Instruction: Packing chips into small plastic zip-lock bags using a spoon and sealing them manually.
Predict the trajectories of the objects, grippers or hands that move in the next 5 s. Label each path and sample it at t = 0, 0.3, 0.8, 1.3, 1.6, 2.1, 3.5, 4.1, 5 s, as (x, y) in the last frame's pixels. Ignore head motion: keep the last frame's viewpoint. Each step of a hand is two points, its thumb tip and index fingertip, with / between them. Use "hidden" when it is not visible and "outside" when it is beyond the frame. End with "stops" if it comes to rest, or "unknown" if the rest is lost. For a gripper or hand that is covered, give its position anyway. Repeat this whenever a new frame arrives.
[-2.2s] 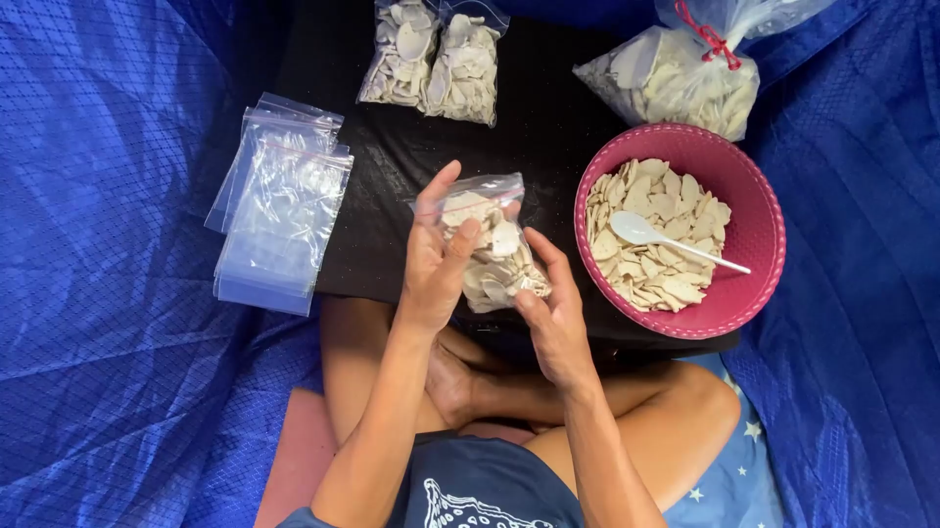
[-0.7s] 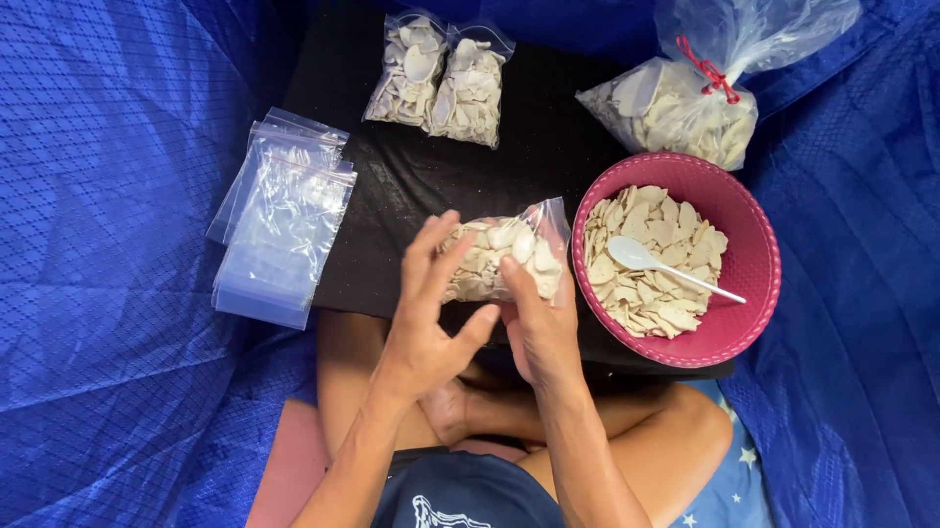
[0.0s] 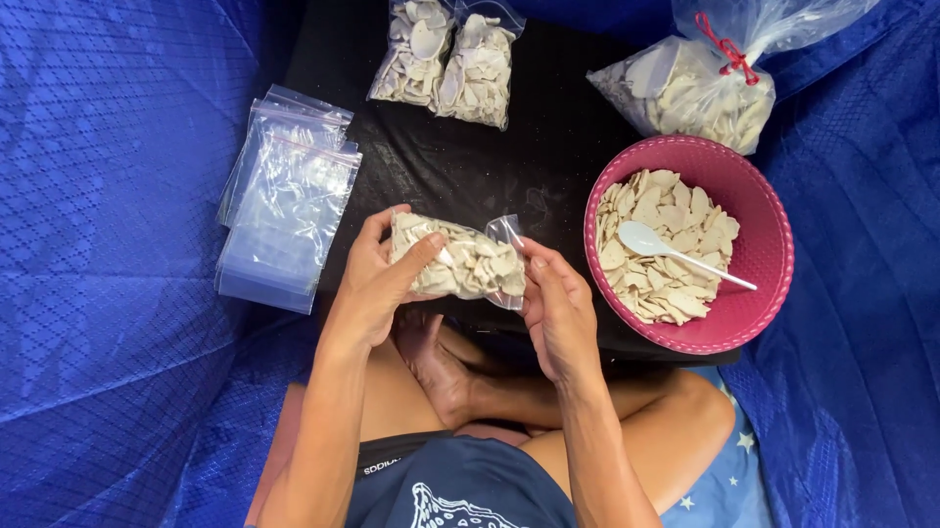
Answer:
small zip-lock bag of chips: (461, 260) (458, 257) (453, 263) (461, 289) (471, 258) (476, 250) (487, 233) (483, 230) (454, 235)
left hand: (441, 237)/(407, 210) (440, 238)/(406, 203) (433, 238)/(433, 214) (473, 286)/(479, 264) (481, 226)/(492, 220) (491, 238)/(496, 217) (489, 209)/(494, 195) (481, 200)/(490, 185) (447, 186)/(460, 188)
right hand: (538, 260)/(518, 241) (527, 271)/(514, 250) (516, 266)/(513, 247) (513, 260)/(510, 240) (533, 233)/(515, 219) (533, 207)/(516, 213) (532, 229)/(519, 203) (549, 226)/(531, 205) (523, 262)/(567, 198)

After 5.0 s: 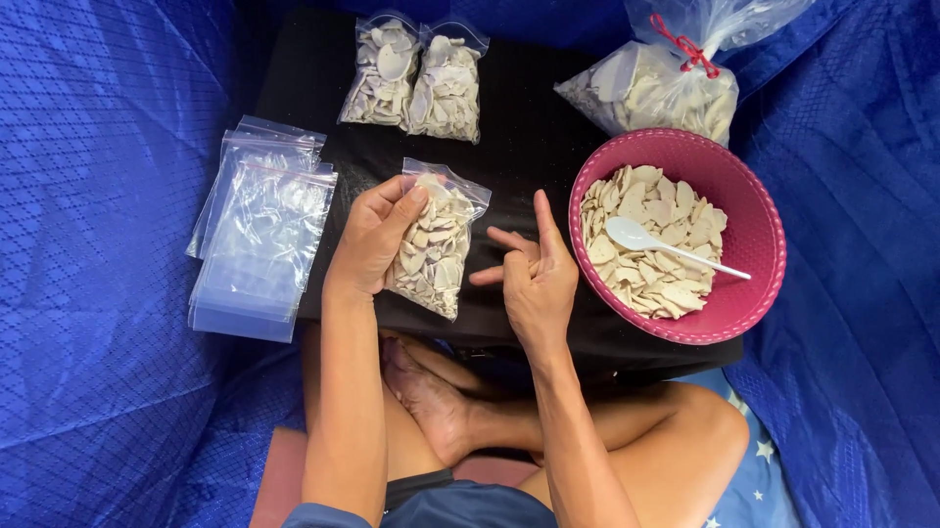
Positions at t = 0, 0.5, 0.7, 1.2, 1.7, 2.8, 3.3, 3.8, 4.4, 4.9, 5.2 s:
small zip-lock bag of chips: (436, 241) (438, 243) (438, 241) (437, 242) (442, 238) (455, 253) (508, 283) stops
white plastic spoon: (664, 246) (664, 246) (664, 246) (664, 246) (664, 246) (664, 246) (731, 215) (668, 256) (630, 267) (693, 240) (626, 265)
left hand: (424, 190)/(438, 193) (431, 195)/(441, 198) (430, 194)/(439, 199) (430, 194)/(440, 197) (432, 193)/(443, 195) (456, 234)/(465, 220) (513, 256)/(518, 255) (511, 256)/(514, 256) stops
right hand: (510, 262)/(548, 193) (520, 254)/(477, 230) (521, 248)/(494, 233) (508, 248)/(538, 169) (489, 229)/(496, 179) (661, 231)/(649, 215) (761, 233)/(752, 237) (676, 261)/(669, 273) (684, 277)/(664, 287) (732, 259)/(706, 258) (690, 279)/(670, 277)

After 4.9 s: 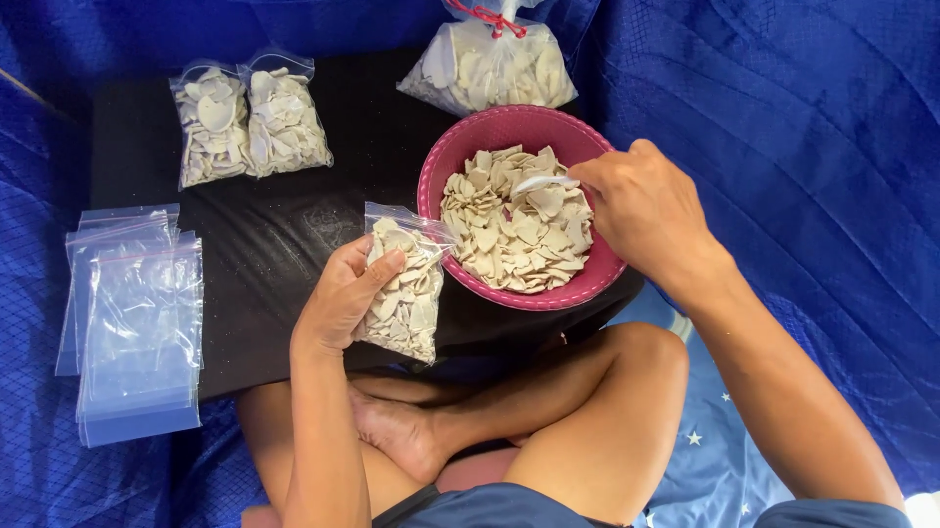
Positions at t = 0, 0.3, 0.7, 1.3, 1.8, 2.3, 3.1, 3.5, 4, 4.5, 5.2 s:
white plastic spoon: (564, 180) (507, 226) (567, 184) (559, 197) (575, 230) (578, 227) (545, 212) (512, 182) (534, 196) (581, 235) (524, 275)
right hand: (600, 186)/(580, 193) (563, 220)/(546, 224) (614, 184)/(588, 193) (595, 210)/(593, 225) (613, 247)/(615, 256) (612, 226)/(609, 241) (582, 208)/(581, 214) (542, 182)/(537, 193) (557, 197)/(549, 202) (588, 236)/(598, 245) (547, 268)/(561, 277)

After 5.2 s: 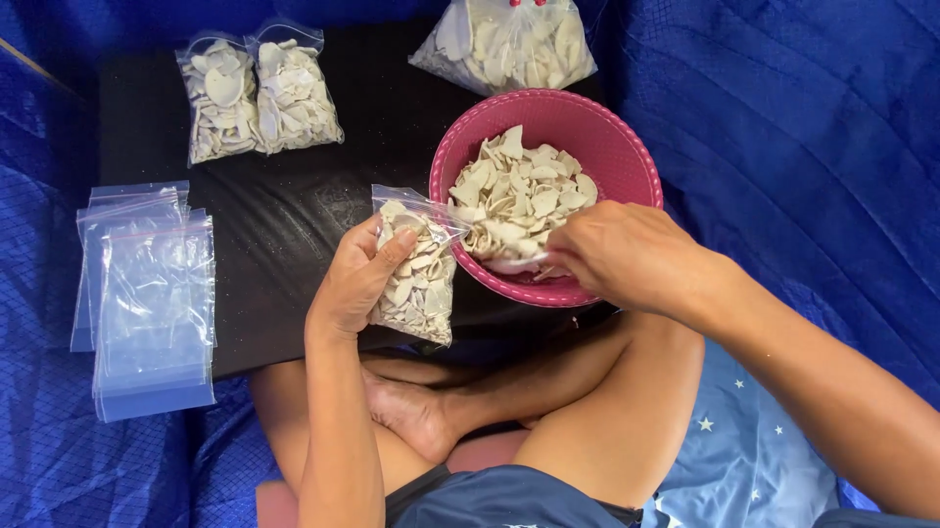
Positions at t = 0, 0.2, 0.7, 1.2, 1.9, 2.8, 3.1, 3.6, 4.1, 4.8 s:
small zip-lock bag of chips: (416, 267) (415, 268) (415, 265) (414, 268) (410, 267) (412, 271) (414, 270) (418, 253) (375, 259) (365, 262)
white plastic spoon: (535, 261) (554, 207) (506, 200) (589, 124) (561, 184) (567, 246) (583, 190) (573, 210) (564, 206) (564, 206)
left hand: (409, 240)/(416, 231) (412, 239)/(419, 230) (409, 236)/(417, 226) (409, 239)/(418, 230) (405, 240)/(415, 228) (411, 240)/(421, 228) (410, 243)/(421, 226) (415, 231)/(425, 220) (372, 238)/(381, 228) (355, 241)/(365, 228)
right hand: (559, 254)/(573, 263) (580, 208)/(597, 224) (534, 209)/(543, 224) (629, 122)/(629, 130) (588, 199)/(572, 191) (623, 240)/(598, 228) (612, 187)/(612, 188) (600, 188)/(591, 174) (431, 328)/(414, 285) (437, 315)/(411, 267)

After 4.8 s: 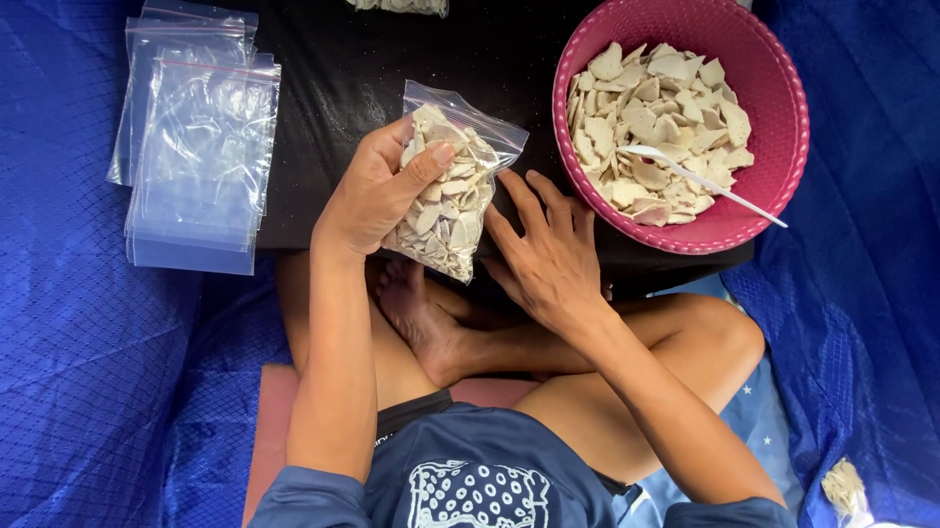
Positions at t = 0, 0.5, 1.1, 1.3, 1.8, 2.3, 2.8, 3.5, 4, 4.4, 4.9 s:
small zip-lock bag of chips: (449, 182) (418, 156) (418, 171) (423, 162) (412, 140) (421, 168) (424, 198) (425, 195) (375, 128) (466, 143) (411, 178)
left hand: (447, 155)/(458, 144) (397, 116)/(414, 95) (404, 123)/(401, 99) (366, 89)/(367, 57) (412, 149)/(412, 131) (430, 168)/(424, 149) (432, 200)/(422, 137) (432, 211)/(426, 148) (403, 154)/(386, 111) (380, 174)/(330, 135) (393, 175)/(359, 149)
right hand: (491, 259)/(482, 201) (450, 257)/(493, 141) (426, 227)/(428, 177) (434, 219)/(436, 164) (457, 191)/(463, 135) (454, 193)/(470, 127) (458, 189)/(475, 120) (485, 135)/(474, 147) (440, 197)/(478, 116) (452, 148)/(476, 78) (482, 161)/(480, 122)

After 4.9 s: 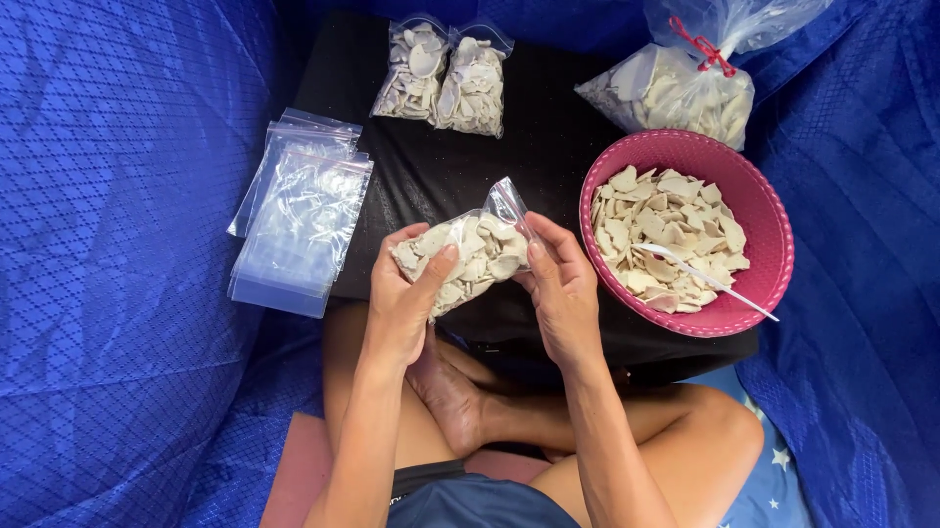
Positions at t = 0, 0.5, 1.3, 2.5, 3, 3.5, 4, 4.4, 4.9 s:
small zip-lock bag of chips: (467, 254) (456, 261) (521, 255) (520, 251) (529, 258) (532, 269) (535, 266) (527, 267) (524, 261)
left hand: (454, 249)/(426, 227) (425, 242)/(402, 229) (525, 263)/(525, 232) (532, 253)/(527, 214) (535, 259)/(534, 225) (534, 271)/(534, 237) (536, 270)/(530, 227) (530, 264)/(528, 236) (525, 254)/(529, 224)
right hand: (529, 246)/(529, 217) (516, 248)/(508, 227) (544, 198)/(530, 193) (552, 198)/(576, 235) (539, 205)/(531, 222) (535, 231)/(528, 234) (552, 206)/(543, 212) (531, 219)/(550, 248) (536, 237)/(537, 238)

